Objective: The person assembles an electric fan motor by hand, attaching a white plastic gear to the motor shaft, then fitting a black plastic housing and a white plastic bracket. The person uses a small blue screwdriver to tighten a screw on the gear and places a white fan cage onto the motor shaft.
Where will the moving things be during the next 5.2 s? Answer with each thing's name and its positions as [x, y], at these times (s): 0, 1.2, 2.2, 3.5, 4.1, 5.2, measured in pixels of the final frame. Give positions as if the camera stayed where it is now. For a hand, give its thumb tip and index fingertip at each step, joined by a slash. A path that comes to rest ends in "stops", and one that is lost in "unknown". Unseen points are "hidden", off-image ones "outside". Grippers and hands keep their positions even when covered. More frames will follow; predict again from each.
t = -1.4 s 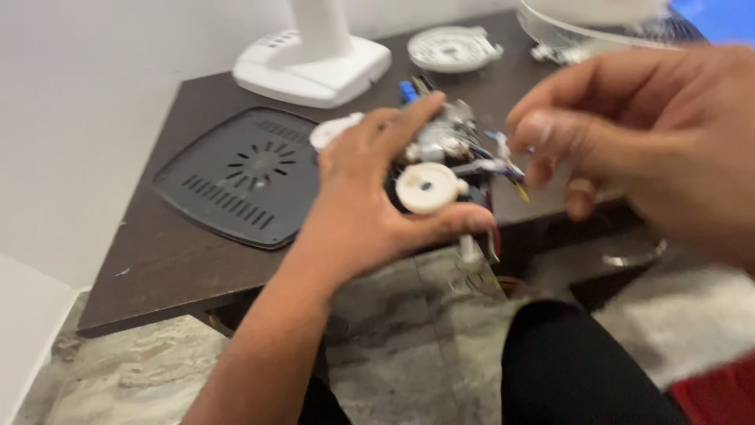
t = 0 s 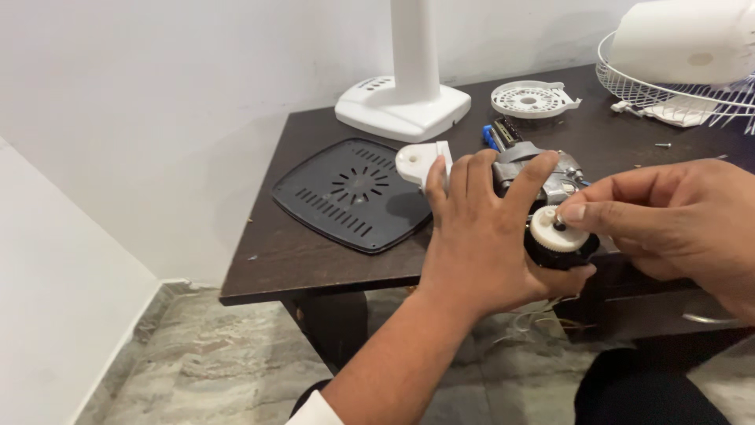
right hand: [579, 212]/[576, 226] [563, 227]/[573, 220] [555, 231]/[595, 236] [556, 220]/[565, 208] [554, 228]/[578, 227] [548, 247]/[581, 233]

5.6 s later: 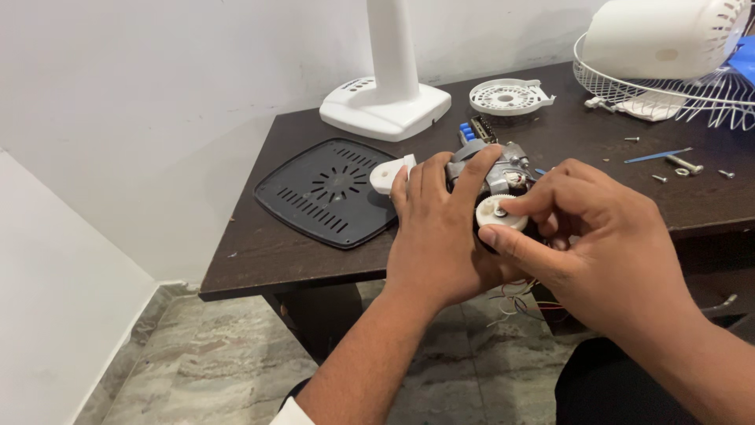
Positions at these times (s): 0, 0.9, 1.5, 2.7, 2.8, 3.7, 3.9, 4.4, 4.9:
fan motor assembly with white gear: [492, 183] [489, 183] [492, 183] [490, 186] [493, 187] [517, 176] [519, 176] [548, 180] [554, 173]
small blue screwdriver: hidden hidden hidden [565, 185] [565, 185] [643, 214] [672, 193] [648, 139] [626, 140]
small metal gear screw: [501, 211] [499, 208] [497, 206] [494, 210] [496, 211] [523, 197] [524, 198] [570, 199] [585, 192]
left hand: [532, 264]/[494, 149] [538, 259]/[490, 146] [538, 261]/[493, 149] [547, 263]/[487, 149] [550, 262]/[490, 148] [558, 253]/[528, 140] [560, 251]/[530, 140] [597, 253]/[548, 141] [600, 251]/[553, 138]
right hand: [493, 238]/[510, 224] [502, 216]/[519, 213] [504, 211]/[508, 207] [604, 175]/[598, 152] [582, 202]/[581, 166] [650, 226]/[650, 210] [704, 212]/[695, 209] [659, 125]/[638, 111] [639, 125]/[633, 104]

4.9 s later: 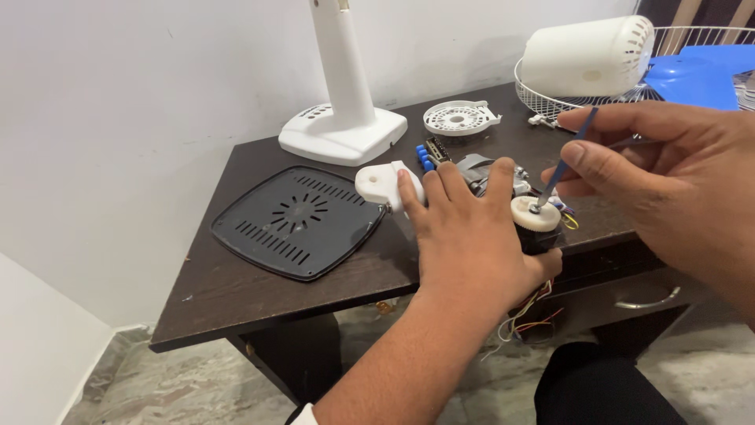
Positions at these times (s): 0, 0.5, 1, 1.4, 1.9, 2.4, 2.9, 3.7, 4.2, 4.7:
fan motor assembly with white gear: [505, 191] [505, 193] [508, 194] [507, 194] [511, 196] [499, 195] [502, 194] [510, 186] [534, 183] [560, 184]
small blue screwdriver: [566, 159] [543, 167] [558, 175] [564, 175] [564, 177] [533, 167] [549, 160] [527, 166] [593, 185] [660, 165]
small metal gear screw: [534, 209] [536, 215] [536, 218] [535, 218] [541, 222] [525, 215] [529, 212] [523, 208] [559, 208] [600, 207]
left hand: [553, 267]/[501, 158] [550, 268]/[501, 154] [551, 273]/[506, 159] [550, 274]/[507, 161] [552, 277]/[510, 163] [549, 271]/[492, 161] [550, 270]/[493, 162] [566, 265]/[522, 149] [603, 251]/[534, 150] [610, 264]/[569, 152]
right hand: [576, 144]/[570, 124] [544, 166]/[532, 122] [564, 177]/[553, 176] [563, 187]/[555, 181] [548, 192]/[546, 183] [516, 175]/[498, 146] [540, 162]/[528, 159] [527, 185]/[519, 181] [573, 190]/[577, 185] [637, 177]/[663, 124]

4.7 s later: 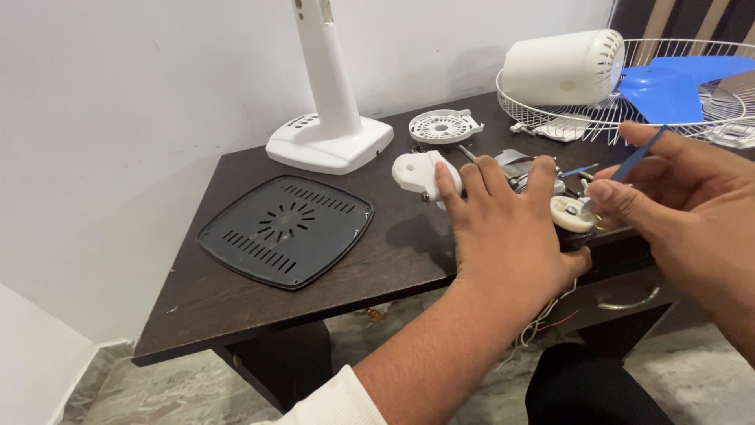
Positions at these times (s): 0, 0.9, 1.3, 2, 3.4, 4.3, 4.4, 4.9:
small blue screwdriver: [624, 169] [595, 170] [597, 176] [596, 195] [605, 201] [600, 196] [598, 199] [601, 215]
left hand: [583, 263]/[540, 158] [580, 265]/[542, 152] [578, 265]/[540, 151] [577, 265]/[540, 155] [570, 269]/[540, 160] [573, 264]/[540, 157] [570, 269]/[541, 156] [559, 272]/[548, 165]
right hand: [604, 180]/[626, 130] [620, 150]/[587, 129] [617, 152]/[613, 151] [593, 189]/[603, 176] [604, 201]/[599, 200] [611, 189]/[603, 195] [601, 197]/[589, 195] [601, 214]/[608, 221]

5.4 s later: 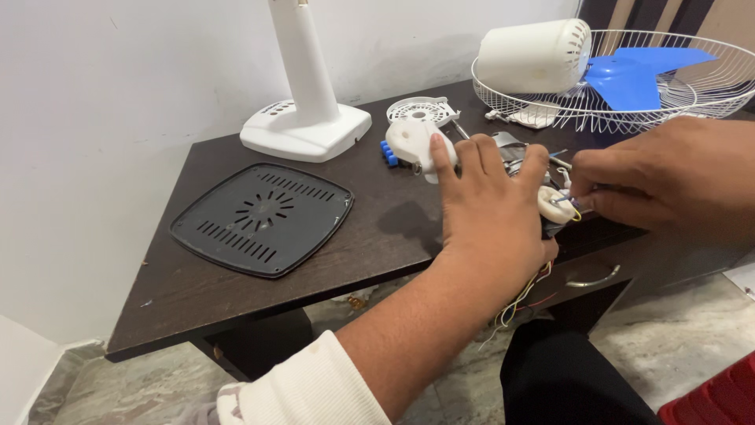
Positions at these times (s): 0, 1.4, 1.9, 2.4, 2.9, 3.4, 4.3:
fan motor assembly with white gear: [521, 174] [520, 175] [527, 174] [529, 173] [527, 179] [488, 181] [475, 186]
small blue screwdriver: [580, 196] [598, 194] [589, 210] [584, 212] [581, 221] [556, 200] [517, 167]
small metal gear screw: [554, 202] hidden hidden hidden hidden [522, 201] [486, 205]
left hand: [546, 251]/[531, 146] [546, 252]/[541, 152] [548, 248]/[545, 152] [540, 236]/[544, 151] [546, 238]/[545, 156] [540, 247]/[495, 145] [536, 253]/[444, 147]
right hand: [592, 207]/[591, 201] [590, 211]/[585, 203] [597, 200]/[603, 211] [585, 212]/[591, 223] [577, 212]/[595, 238] [589, 130]/[565, 128] [531, 158]/[519, 150]

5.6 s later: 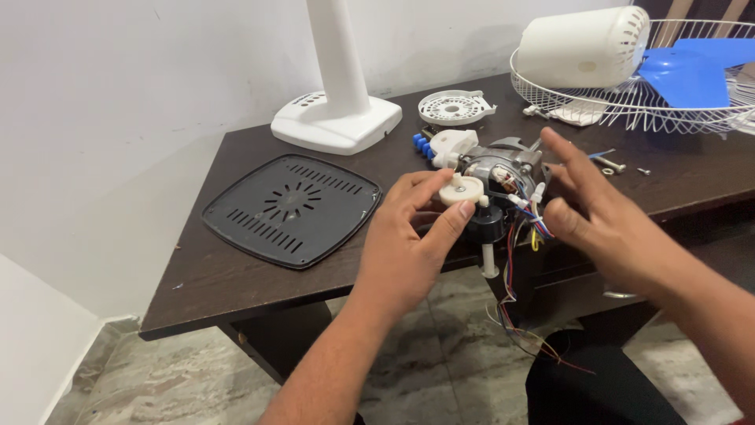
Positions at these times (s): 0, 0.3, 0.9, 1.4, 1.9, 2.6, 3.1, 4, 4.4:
left hand: [469, 208]/[454, 176] [469, 208]/[460, 182] [452, 208]/[450, 175] [484, 230]/[454, 181] [489, 247]/[469, 193] [487, 247]/[460, 196] [486, 245]/[461, 195] [321, 206]/[337, 206] [282, 231]/[223, 175]
right hand: [544, 204]/[551, 129] [501, 221]/[540, 150] [482, 302]/[476, 299] [518, 274]/[496, 277] [517, 259]/[490, 282] [517, 265]/[496, 281] [513, 265]/[487, 281] [617, 271]/[599, 257] [559, 267]/[617, 193]

